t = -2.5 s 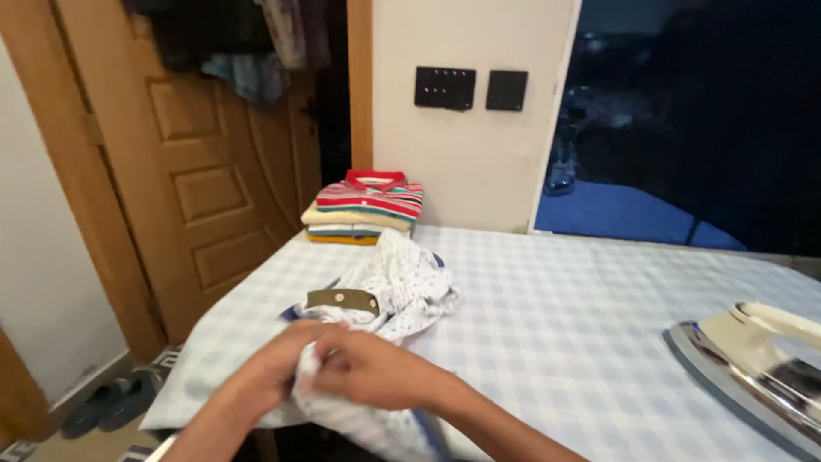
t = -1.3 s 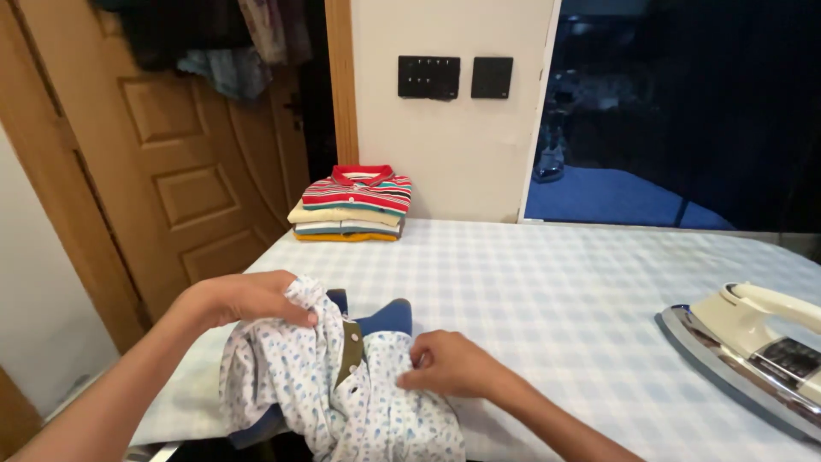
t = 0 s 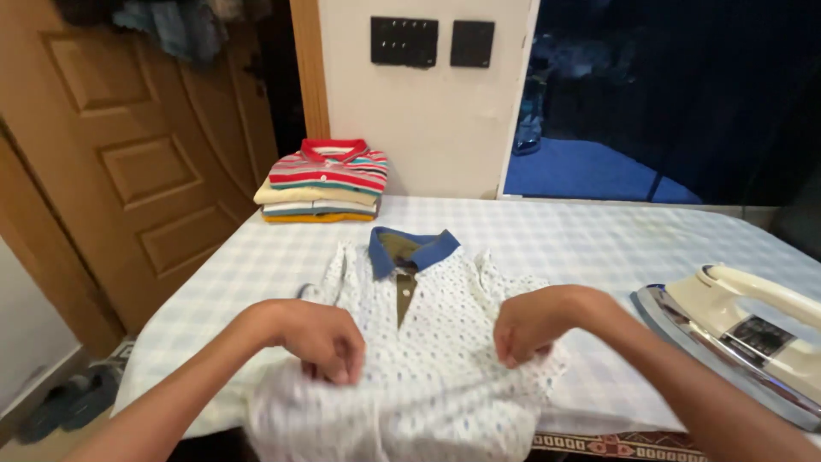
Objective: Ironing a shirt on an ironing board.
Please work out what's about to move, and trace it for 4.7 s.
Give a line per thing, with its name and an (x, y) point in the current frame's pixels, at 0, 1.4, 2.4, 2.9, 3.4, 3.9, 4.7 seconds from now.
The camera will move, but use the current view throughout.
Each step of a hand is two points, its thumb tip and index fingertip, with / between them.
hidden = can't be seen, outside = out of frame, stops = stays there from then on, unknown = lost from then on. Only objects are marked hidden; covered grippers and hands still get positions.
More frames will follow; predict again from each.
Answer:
white patterned polo shirt with blue collar: (408, 353) (423, 374) (422, 380) (418, 373) (418, 376) (417, 372) (425, 375)
left hand: (344, 370)/(348, 368) (422, 315)/(423, 315) (423, 315)/(424, 316) (414, 314)/(418, 312) (413, 308)/(414, 316) (412, 314)/(401, 298) (416, 308)/(418, 304)
right hand: (517, 363)/(513, 366) (434, 317)/(442, 314) (435, 315)/(439, 309) (428, 318)/(426, 312) (422, 323)/(426, 317) (421, 323)/(419, 315) (439, 304)/(436, 301)

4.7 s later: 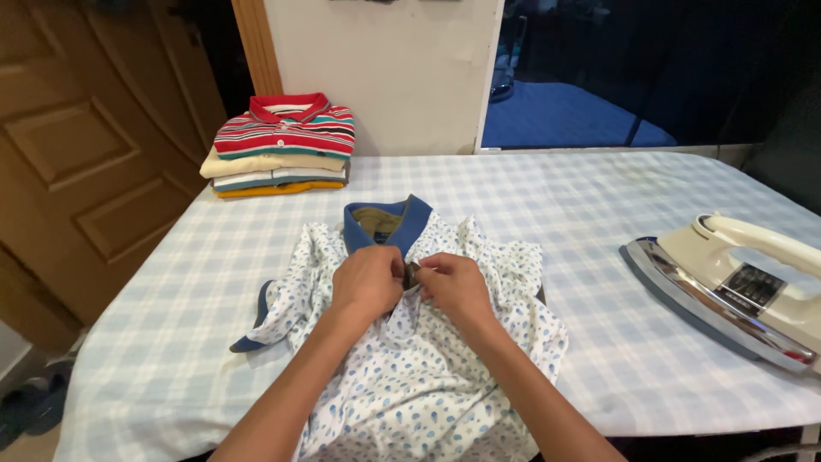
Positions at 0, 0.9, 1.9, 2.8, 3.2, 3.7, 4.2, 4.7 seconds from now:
left hand: (395, 278)/(397, 273) (401, 267)/(409, 264) (391, 272)/(399, 255) (399, 260)/(399, 255) (392, 278)/(386, 273) (397, 293)/(389, 283) (401, 261)/(398, 255) (392, 258)/(391, 253)
right hand: (420, 272)/(417, 268) (419, 270)/(414, 264) (398, 264)/(419, 274) (417, 266)/(411, 266) (438, 257)/(427, 258) (420, 283)/(420, 276) (421, 239)/(415, 240) (403, 262)/(404, 260)

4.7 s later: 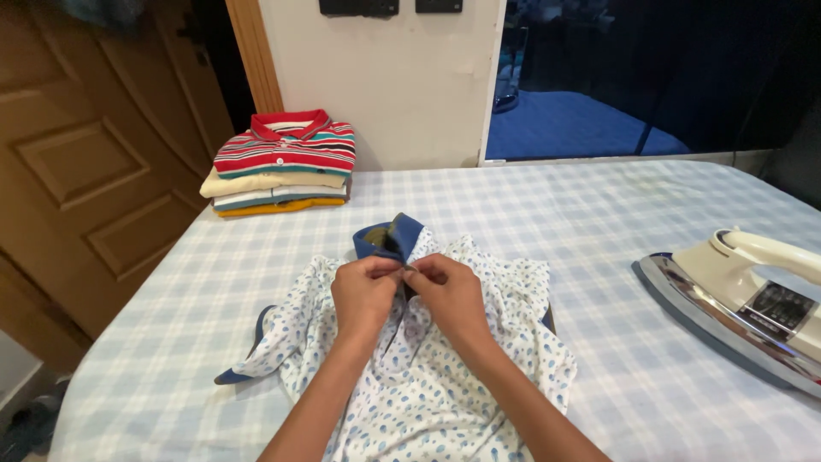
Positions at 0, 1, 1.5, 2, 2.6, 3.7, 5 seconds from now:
white patterned polo shirt with blue collar: (413, 362) (417, 362) (417, 364) (403, 334) (406, 320) (427, 313) (396, 329)
left hand: (399, 270)/(398, 265) (399, 274)/(405, 268) (399, 278)/(379, 259) (358, 256)/(357, 264) (359, 234)/(358, 242) (401, 229)/(411, 207) (339, 244)/(327, 252)
right hand: (409, 274)/(410, 272) (410, 282)/(413, 275) (408, 289)/(415, 282) (440, 247)/(442, 272) (395, 243)/(415, 237) (470, 202)/(447, 206) (437, 183)/(432, 189)

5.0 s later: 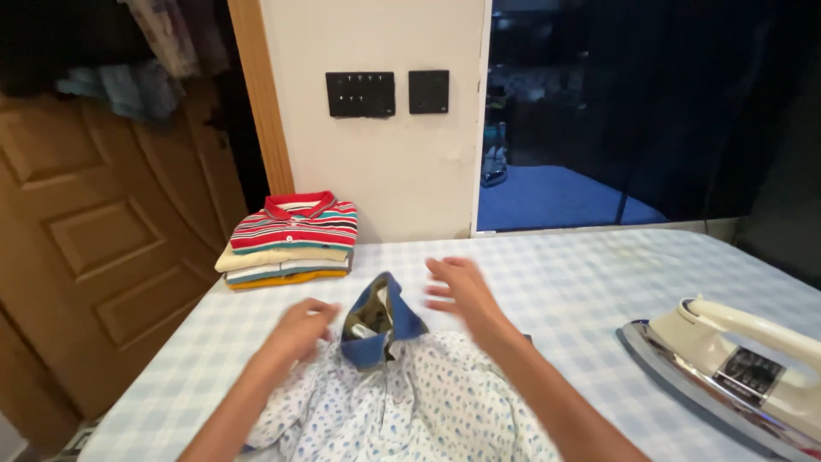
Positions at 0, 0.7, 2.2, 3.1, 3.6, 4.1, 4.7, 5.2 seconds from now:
white patterned polo shirt with blue collar: (400, 400) (414, 304) (469, 367) (449, 351) (464, 351) (483, 367) (472, 365) (472, 365)
left hand: (345, 315)/(334, 323) (268, 205)/(277, 209) (335, 324)/(310, 351) (343, 294)/(310, 265) outside outside (505, 391)/(497, 352) (425, 304)/(417, 281)
right hand: (433, 258)/(430, 263) (568, 163)/(555, 170) (607, 298)/(625, 311) (529, 257)/(543, 232) (687, 442)/(650, 395) (712, 424)/(674, 404) (512, 347)/(510, 327) (530, 279)/(534, 263)

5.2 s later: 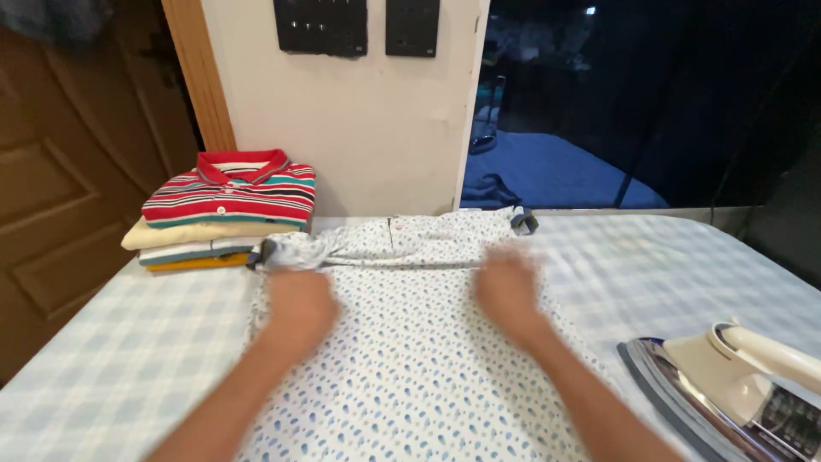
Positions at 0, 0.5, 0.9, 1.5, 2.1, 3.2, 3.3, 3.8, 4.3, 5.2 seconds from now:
cream and chrome clothes iron: (738, 398) (738, 398) (738, 398) (738, 398) (734, 416) (604, 437) outside (508, 319) (445, 384) (344, 382)
left hand: (362, 303)/(358, 276) (317, 309)/(303, 284) (362, 412)/(347, 363) outside/(348, 440) outside/(665, 448) (412, 430)/(391, 370) (412, 440)/(391, 377) (397, 436)/(381, 373) (274, 371)/(257, 335) outside
right hand: (482, 278)/(490, 260) (519, 311)/(535, 288) (421, 386)/(428, 350) (504, 458)/(512, 412) (711, 390)/(759, 389) (546, 454)/(565, 396) outside (452, 302)/(487, 281) (360, 379)/(410, 349) (224, 400)/(283, 363)

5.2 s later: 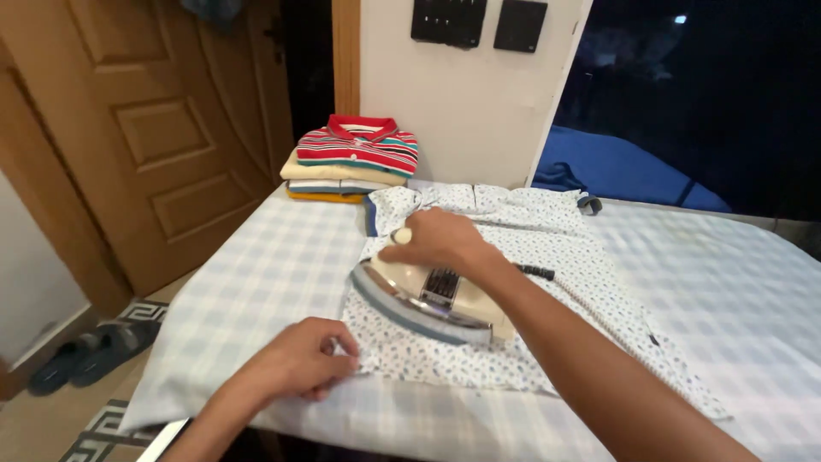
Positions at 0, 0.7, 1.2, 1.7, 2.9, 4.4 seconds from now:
cream and chrome clothes iron: (436, 289) (538, 336) (714, 357) (655, 292) (566, 423) (414, 249)
left hand: (350, 363)/(354, 353) (445, 267)/(448, 265) (619, 342)/(584, 297) (523, 325)/(495, 284) (399, 310)/(388, 276) (375, 334)/(339, 271)
right hand: (383, 258)/(413, 249) (469, 287)/(510, 280) (651, 307)/(701, 303) (599, 252)/(638, 248) (515, 413)/(531, 354) (377, 217)/(407, 209)

